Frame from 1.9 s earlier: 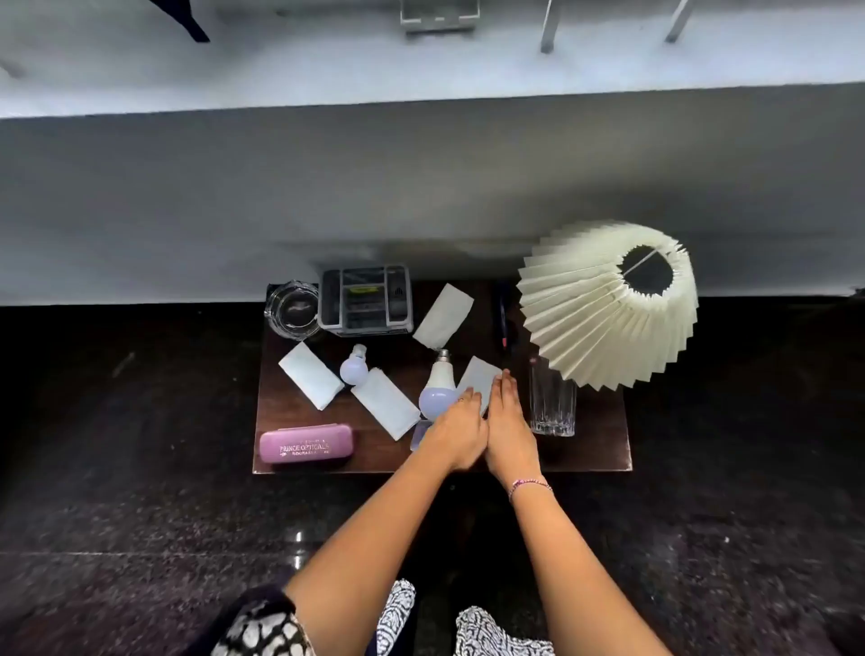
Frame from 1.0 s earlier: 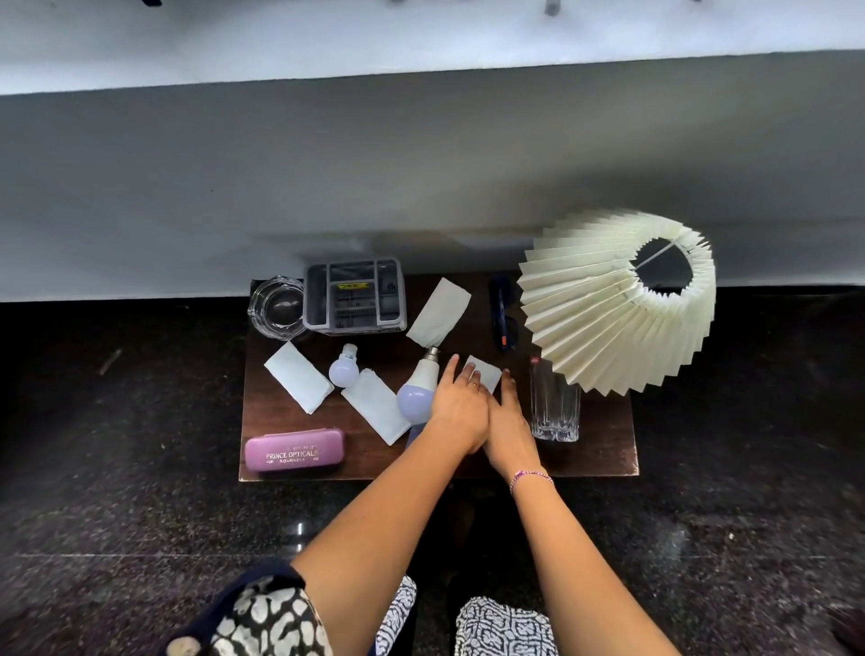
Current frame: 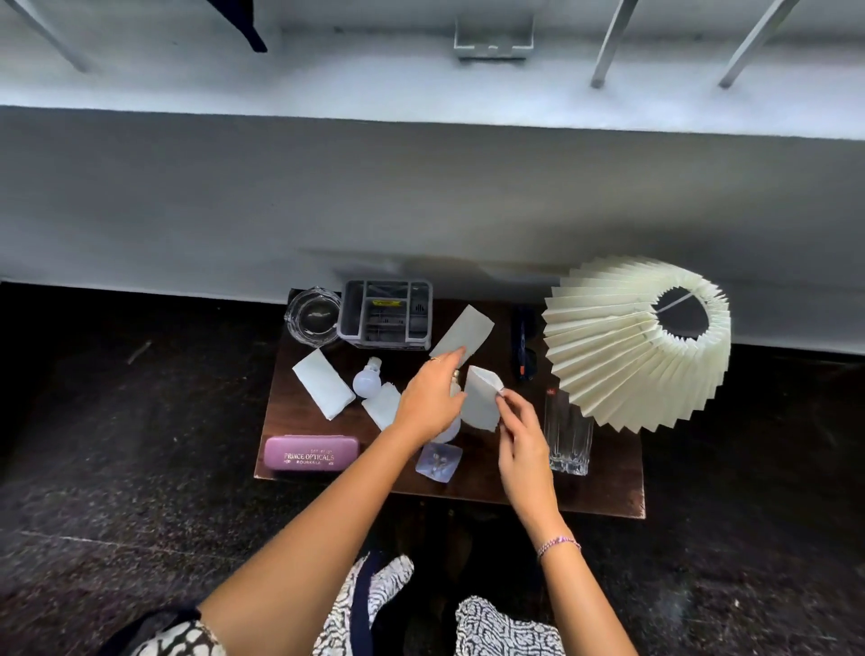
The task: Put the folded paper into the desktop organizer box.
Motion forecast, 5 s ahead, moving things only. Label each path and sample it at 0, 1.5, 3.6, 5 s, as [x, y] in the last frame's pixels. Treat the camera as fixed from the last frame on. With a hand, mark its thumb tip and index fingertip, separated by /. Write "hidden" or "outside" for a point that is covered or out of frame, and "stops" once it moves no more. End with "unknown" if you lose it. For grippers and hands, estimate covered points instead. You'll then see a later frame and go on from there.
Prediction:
folded white paper: [481, 398] [391, 275] [381, 281] [381, 281]
folded white paper: [323, 384] [323, 384] [307, 367] [321, 359]
left hand: [462, 388]/[462, 342] [370, 283]/[370, 277] [297, 374]/[304, 377] [317, 353]/[314, 347]
right hand: [504, 428]/[495, 389] [402, 275]/[405, 270] [306, 385]/[305, 358] [334, 363]/[353, 331]

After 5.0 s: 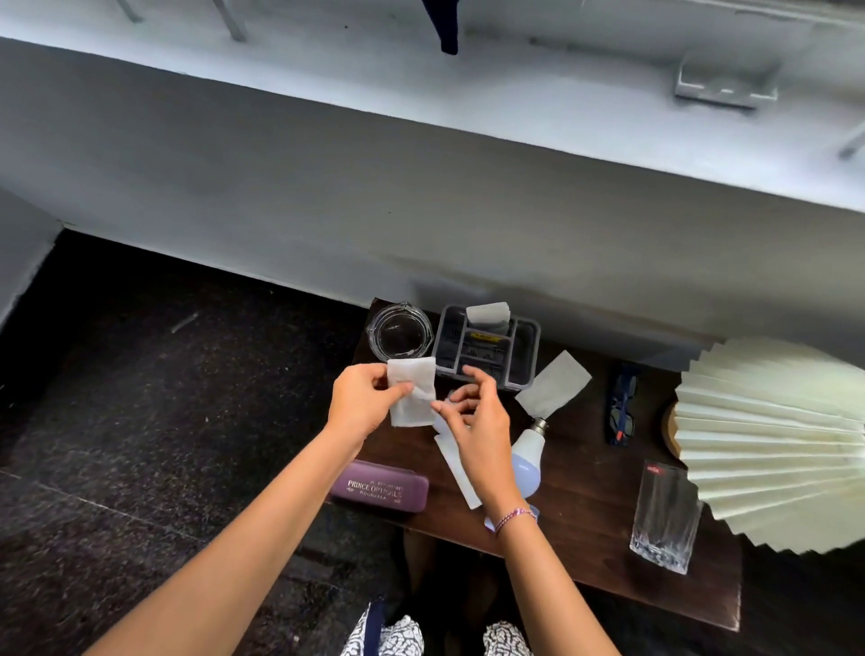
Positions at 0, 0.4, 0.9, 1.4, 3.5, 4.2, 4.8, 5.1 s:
folded white paper: [412, 390] [479, 363] [486, 358] [481, 375] [489, 377] stops
folded white paper: [457, 464] [457, 464] [457, 464] [457, 464] [450, 487] [446, 430] [467, 385] [464, 343]
left hand: [411, 383]/[406, 374] [467, 361]/[464, 351] [467, 361]/[463, 352] [460, 374]/[463, 365] [442, 462]/[442, 445] [440, 427]/[433, 429] [442, 370]/[464, 379] [427, 334]/[440, 332]
right hand: [434, 401]/[458, 369] [500, 369]/[498, 366] [503, 365]/[503, 359] [500, 378]/[502, 368] [452, 472]/[453, 475] [485, 443]/[482, 428] [518, 383]/[445, 374] [529, 354]/[451, 335]

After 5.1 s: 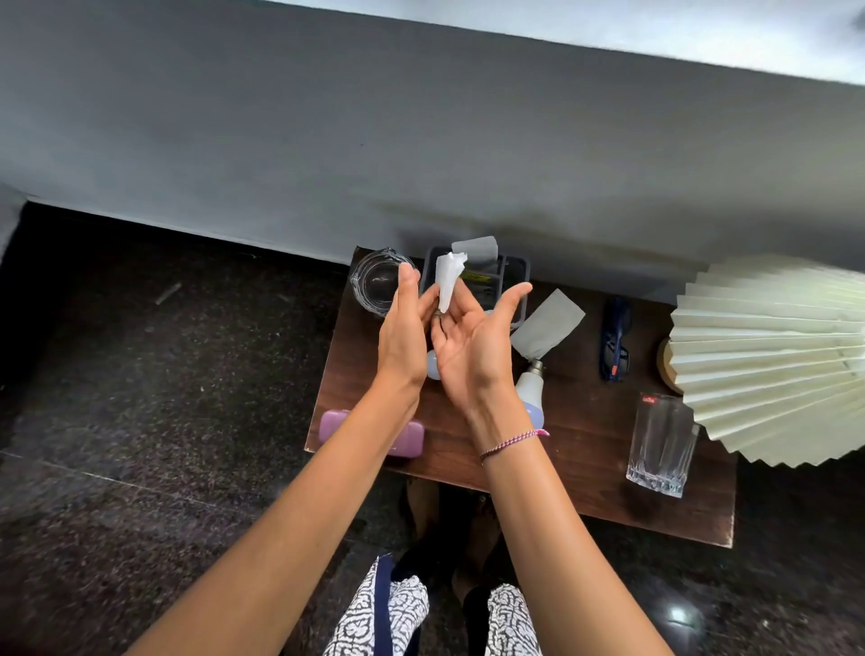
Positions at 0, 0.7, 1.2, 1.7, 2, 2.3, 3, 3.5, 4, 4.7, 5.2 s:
folded white paper: [450, 280] [442, 263] [433, 257] [427, 283] stops
folded white paper: [547, 325] [547, 325] [547, 325] [547, 325] [547, 325] [547, 325] [565, 318] [564, 315] [588, 311] [578, 284] [555, 280]
left hand: [408, 267]/[424, 269] [406, 247]/[436, 268] [397, 260]/[440, 272] [377, 287]/[410, 282] [434, 288]/[467, 283] [513, 294]/[544, 294] [571, 275]/[558, 289] [579, 283]/[566, 293] [591, 277]/[586, 286] [540, 255]/[585, 278] [528, 246]/[581, 258]
right hand: [517, 282]/[435, 272] [485, 260]/[435, 262] [478, 272]/[436, 270] [490, 304]/[447, 292] [559, 305]/[499, 278] [636, 323]/[575, 296] [637, 314]/[607, 312] [629, 313]/[592, 314] [626, 309]/[596, 308] [644, 295]/[573, 286] [647, 278]/[556, 270]

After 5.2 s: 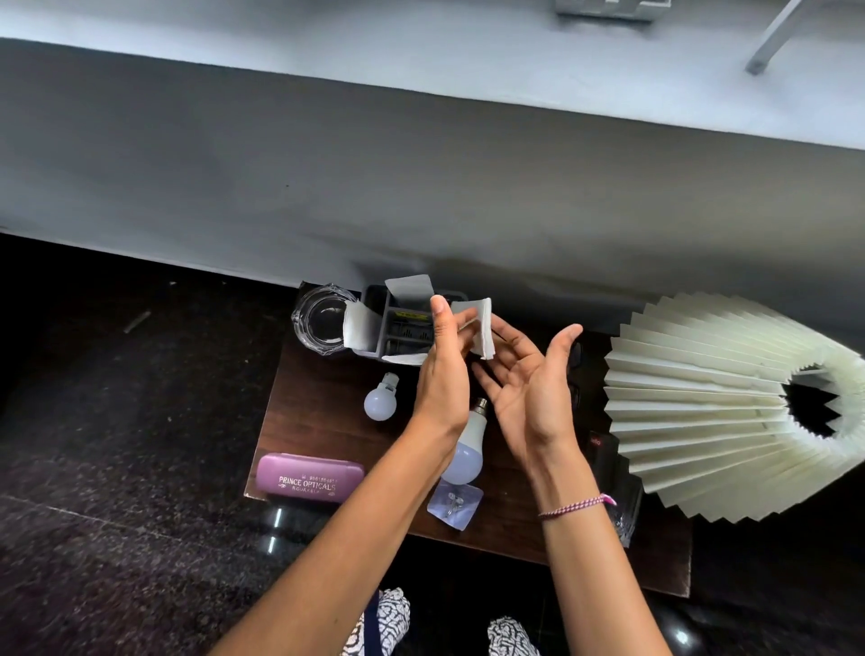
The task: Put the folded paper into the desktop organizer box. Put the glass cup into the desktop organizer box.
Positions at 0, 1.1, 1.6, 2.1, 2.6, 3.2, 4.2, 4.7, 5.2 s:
folded white paper: [477, 326] [464, 305] [459, 297] [443, 296] [445, 310] [434, 309] [448, 319] [456, 339] [456, 339]
left hand: [434, 298]/[495, 307] [412, 283]/[439, 287] [394, 276]/[434, 286] [419, 263]/[448, 287] [433, 313]/[426, 304] [440, 311]/[434, 296] [425, 290]/[453, 315] [380, 310]/[404, 317] [396, 352]/[419, 347]
right hand: [567, 326]/[478, 316] [494, 328]/[452, 308] [504, 329]/[447, 310] [507, 321]/[433, 353] [491, 321]/[429, 355] [491, 325]/[456, 310] [480, 333]/[456, 308] [496, 356]/[471, 333] [490, 384]/[461, 346]

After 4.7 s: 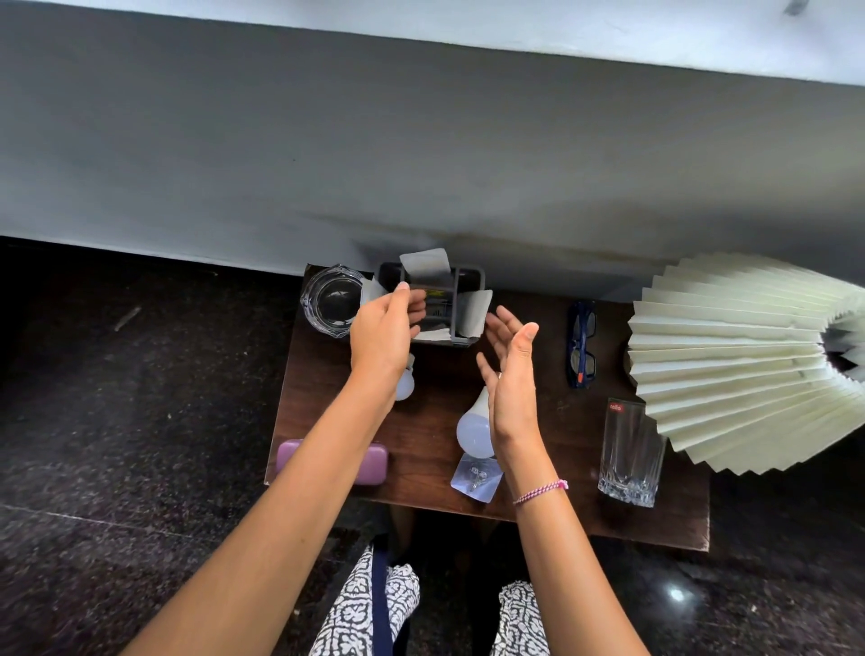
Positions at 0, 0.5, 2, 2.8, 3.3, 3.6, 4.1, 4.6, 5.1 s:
tall clear glass cup: [631, 452] [631, 452] [631, 452] [633, 461] [628, 488] [613, 493] [542, 479] [448, 440] [377, 408]
left hand: [401, 286]/[424, 292] [423, 326]/[444, 321] [602, 443]/[601, 439] [610, 458]/[633, 464] [593, 485]/[614, 491] [593, 492]/[607, 500] [497, 431]/[545, 456] [394, 400]/[457, 429] [326, 361]/[379, 390]
right hand: [525, 324]/[494, 305] [530, 349]/[490, 316] [709, 475]/[687, 457] [652, 454]/[652, 450] [648, 474]/[626, 472] [593, 490]/[610, 471] [565, 488]/[521, 467] [480, 427]/[447, 430] [412, 351]/[395, 391]

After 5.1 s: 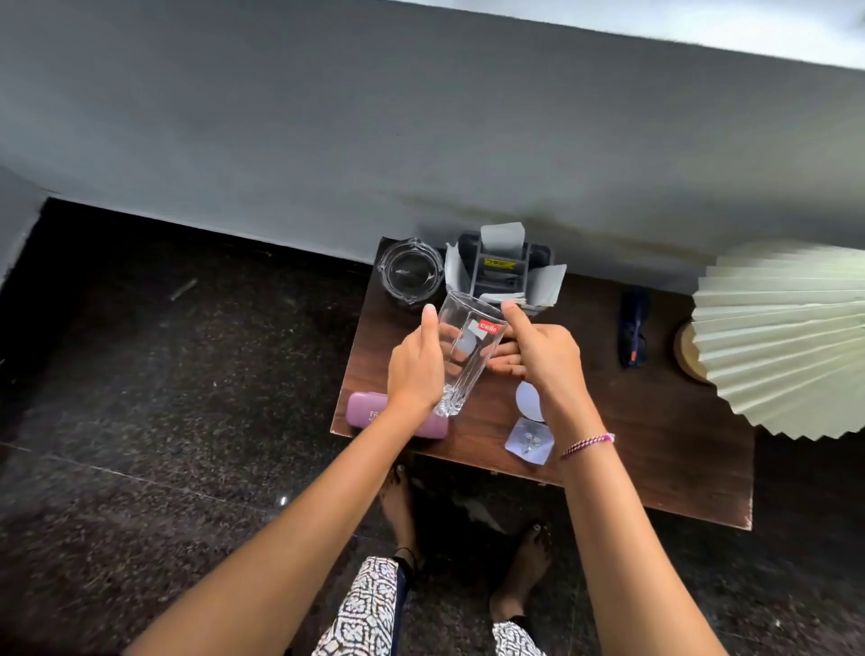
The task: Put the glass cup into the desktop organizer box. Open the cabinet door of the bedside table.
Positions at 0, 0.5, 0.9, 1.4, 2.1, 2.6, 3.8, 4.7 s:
tall clear glass cup: [464, 352] [423, 305] [412, 254] [411, 246] [409, 252] stops
left hand: [424, 304]/[463, 339] [396, 260]/[418, 279] [404, 234]/[408, 243] [399, 234]/[399, 236] [396, 239]/[389, 232] [385, 292]/[366, 280] [536, 502]/[538, 504] [512, 496]/[522, 497]
right hand: [507, 297]/[485, 334] [461, 286]/[451, 313] [444, 245]/[440, 230] [432, 238]/[435, 236] [431, 248]/[433, 236] [472, 273]/[464, 260] [585, 532]/[571, 519] [532, 514]/[520, 501]

